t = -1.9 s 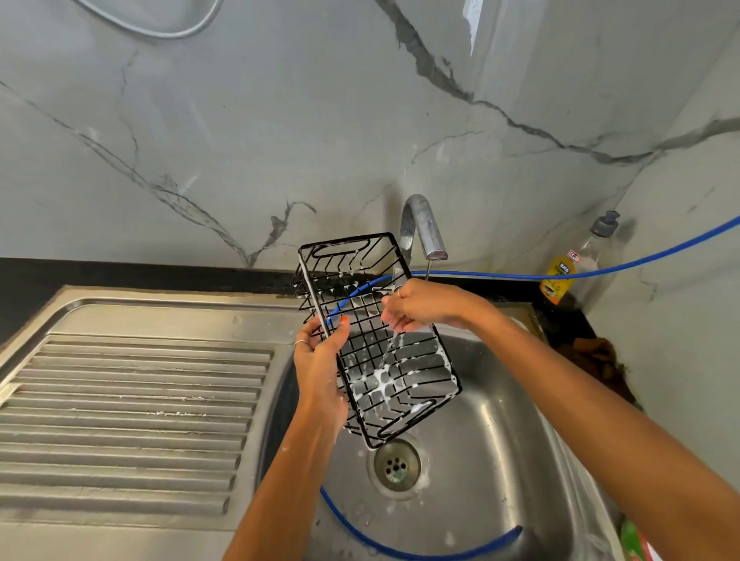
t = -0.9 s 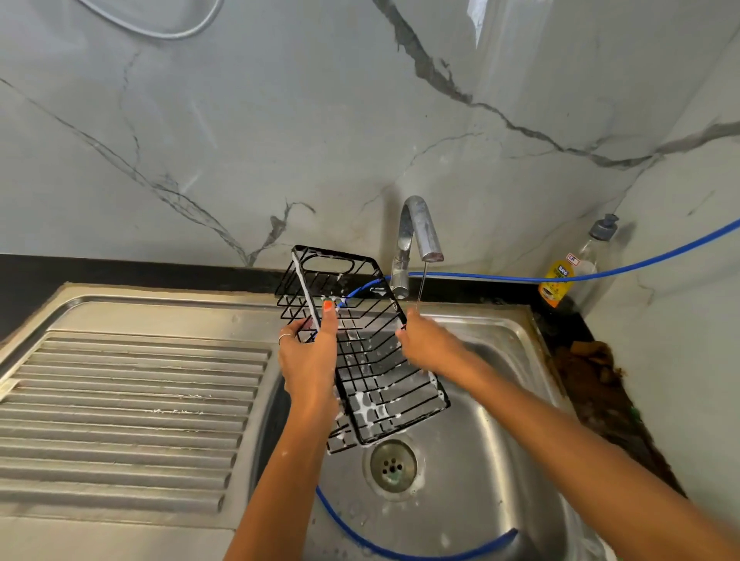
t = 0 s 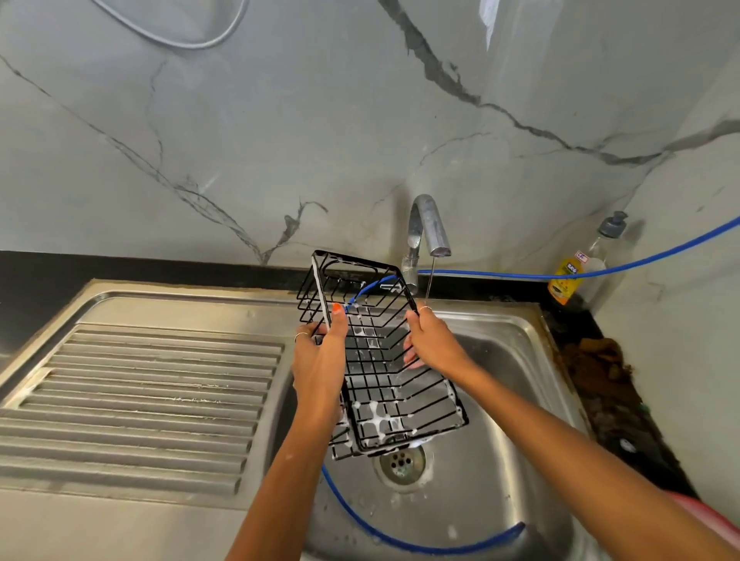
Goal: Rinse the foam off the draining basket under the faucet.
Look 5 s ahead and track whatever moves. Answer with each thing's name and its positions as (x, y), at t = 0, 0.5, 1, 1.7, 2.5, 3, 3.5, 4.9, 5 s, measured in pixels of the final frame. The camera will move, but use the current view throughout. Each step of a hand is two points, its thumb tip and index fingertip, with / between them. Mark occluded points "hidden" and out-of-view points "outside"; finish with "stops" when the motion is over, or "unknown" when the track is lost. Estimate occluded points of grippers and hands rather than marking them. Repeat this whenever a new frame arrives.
black wire draining basket: (379, 354) (361, 308) (346, 308) (332, 283) (427, 370) (463, 439) (470, 414) (488, 369) (491, 362)
left hand: (340, 297)/(338, 326) (345, 263)/(319, 280) (350, 274)/(310, 279) (312, 254)/(294, 271) (387, 309)/(359, 326) (426, 316)/(430, 328) (456, 298)/(444, 300) (414, 317)/(433, 310) (420, 325)/(441, 317)
right hand: (406, 311)/(403, 315) (392, 255)/(396, 267) (389, 313)/(388, 312) (409, 316)/(399, 327) (466, 354)/(457, 343) (493, 380)/(498, 362) (509, 364)/(517, 357) (534, 338)/(550, 318) (537, 331)/(556, 311)

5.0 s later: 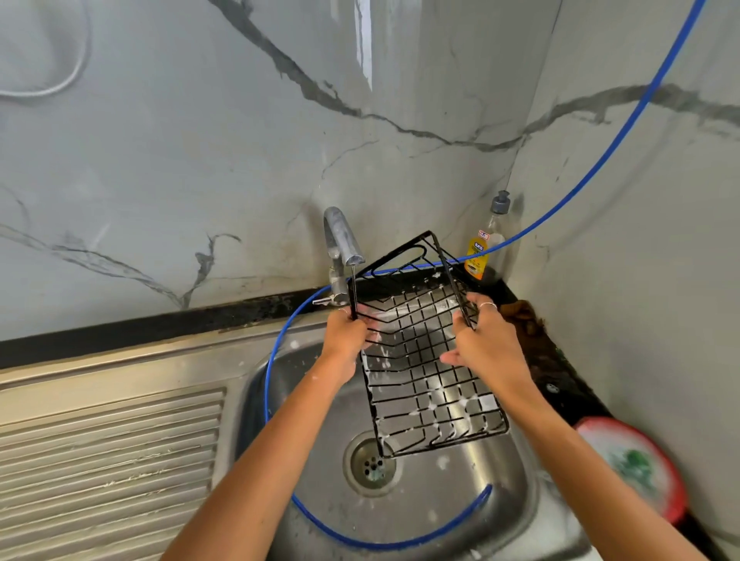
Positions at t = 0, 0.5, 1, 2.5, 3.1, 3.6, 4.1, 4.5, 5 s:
black wire draining basket: (425, 349) (420, 325) (420, 326) (419, 280) (421, 249) (429, 238) (428, 259) (425, 248) (439, 241)
left hand: (356, 331)/(374, 319) (355, 290)/(368, 283) (365, 289)/(373, 280) (362, 333)/(370, 322) (363, 296)/(371, 288) (358, 275)/(371, 275) (358, 329)/(371, 322) (348, 321)/(361, 307) (359, 303)/(375, 299)
right hand: (455, 313)/(468, 290) (431, 313)/(466, 271) (436, 300)/(476, 269) (440, 248)/(479, 255) (430, 226)/(478, 227) (435, 222)/(487, 220) (439, 241)/(489, 240) (432, 229)/(481, 235) (426, 245)/(484, 249)

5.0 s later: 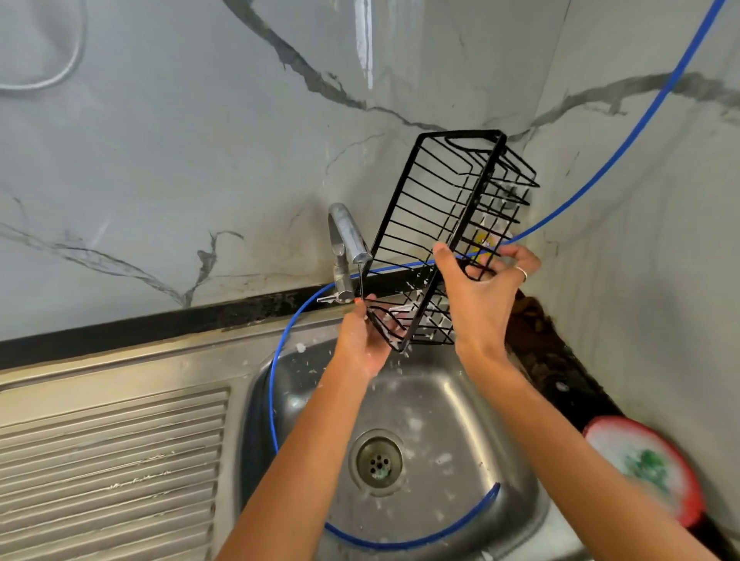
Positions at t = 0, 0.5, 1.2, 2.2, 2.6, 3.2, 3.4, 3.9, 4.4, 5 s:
black wire draining basket: (449, 237) (431, 259) (459, 267) (456, 239) (442, 242) (446, 239) (448, 239) (455, 265) (460, 293) (448, 318)
left hand: (365, 301)/(382, 297) (350, 297)/(364, 293) (362, 286)/(378, 279) (365, 311)/(373, 298) (356, 321)/(361, 303) (354, 314)/(362, 298) (355, 306)/(367, 294) (358, 286)/(371, 273) (350, 298)/(366, 287) (352, 315)/(374, 328)
right hand: (437, 242)/(496, 245) (520, 204)/(546, 201) (480, 214)/(493, 188) (495, 176)/(513, 155) (482, 176)/(504, 153) (488, 184)/(509, 159) (502, 199)/(522, 171) (515, 269)/(552, 222) (529, 313)/(562, 272) (512, 273)/(522, 251)

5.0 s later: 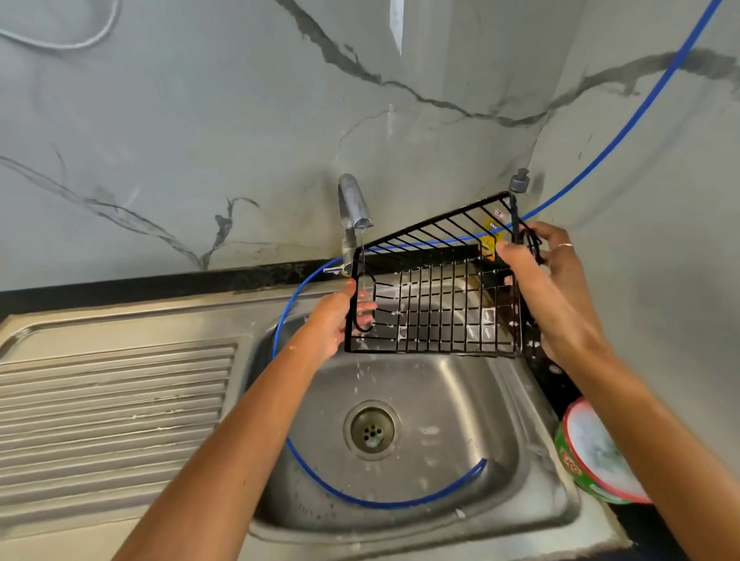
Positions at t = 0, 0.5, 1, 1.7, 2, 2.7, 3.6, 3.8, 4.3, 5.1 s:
black wire draining basket: (442, 287) (428, 264) (432, 251) (418, 270) (408, 319) (396, 337) (399, 340) (396, 341) (396, 336) (403, 339)
left hand: (353, 282)/(373, 296) (344, 286)/(353, 284) (370, 307)/(372, 295) (314, 267)/(311, 297) (359, 300)/(347, 313) (315, 294)/(319, 319) (314, 297)/(323, 322) (310, 300)/(322, 323) (308, 300)/(345, 319) (314, 301)/(347, 313)
right hand: (501, 239)/(515, 221) (484, 203)/(486, 211) (480, 188)/(493, 188) (494, 229)/(489, 239) (473, 306)/(469, 308) (343, 261)/(340, 273) (342, 262)/(342, 271) (333, 265)/(336, 276) (334, 254)/(336, 272) (328, 250)/(332, 276)

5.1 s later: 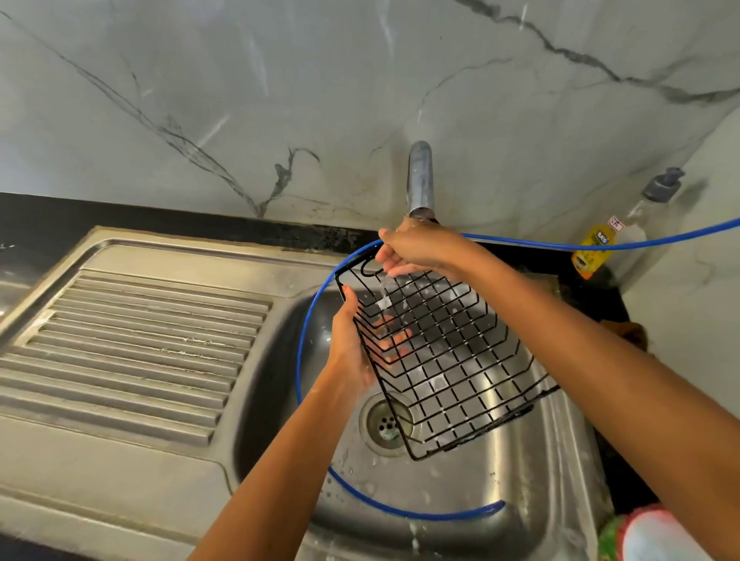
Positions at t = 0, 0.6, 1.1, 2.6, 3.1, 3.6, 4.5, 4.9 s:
black wire draining basket: (442, 352) (454, 353) (450, 352) (443, 358) (435, 353) (435, 355) (422, 356) (416, 359)
left hand: (351, 284)/(388, 303) (365, 284)/(400, 307) (364, 281)/(378, 298) (349, 282)/(377, 307) (345, 283)/(366, 308) (345, 283)/(368, 308) (330, 285)/(363, 315) (324, 285)/(353, 315)

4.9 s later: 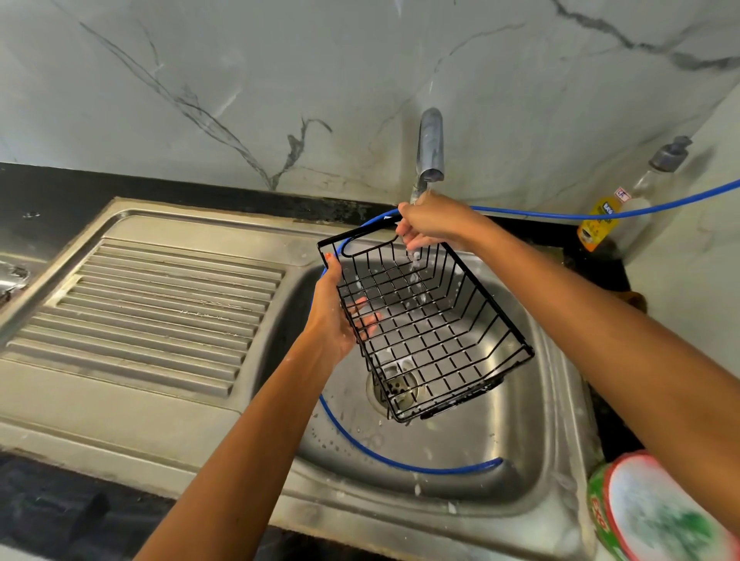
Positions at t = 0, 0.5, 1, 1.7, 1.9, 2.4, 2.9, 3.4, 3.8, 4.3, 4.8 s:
black wire draining basket: (423, 320) (429, 327) (434, 325) (451, 326) (454, 326) (449, 318) (445, 311) (443, 312) (439, 311) (434, 311) (410, 304)
left hand: (337, 248)/(363, 280) (343, 255)/(363, 285) (347, 252)/(367, 285) (364, 251)/(379, 279) (368, 251)/(391, 281) (362, 245)/(389, 277) (359, 233)/(389, 268) (355, 235)/(391, 271) (352, 236)/(391, 271) (349, 234)/(377, 268) (330, 246)/(348, 273)
right hand: (400, 205)/(398, 233) (399, 206)/(394, 226) (393, 203)/(386, 228) (399, 200)/(389, 227) (399, 199)/(390, 227) (397, 198)/(389, 231) (394, 199)/(388, 231) (394, 198)/(389, 232) (393, 200)/(388, 232) (399, 206)/(397, 237) (384, 218)/(386, 247)

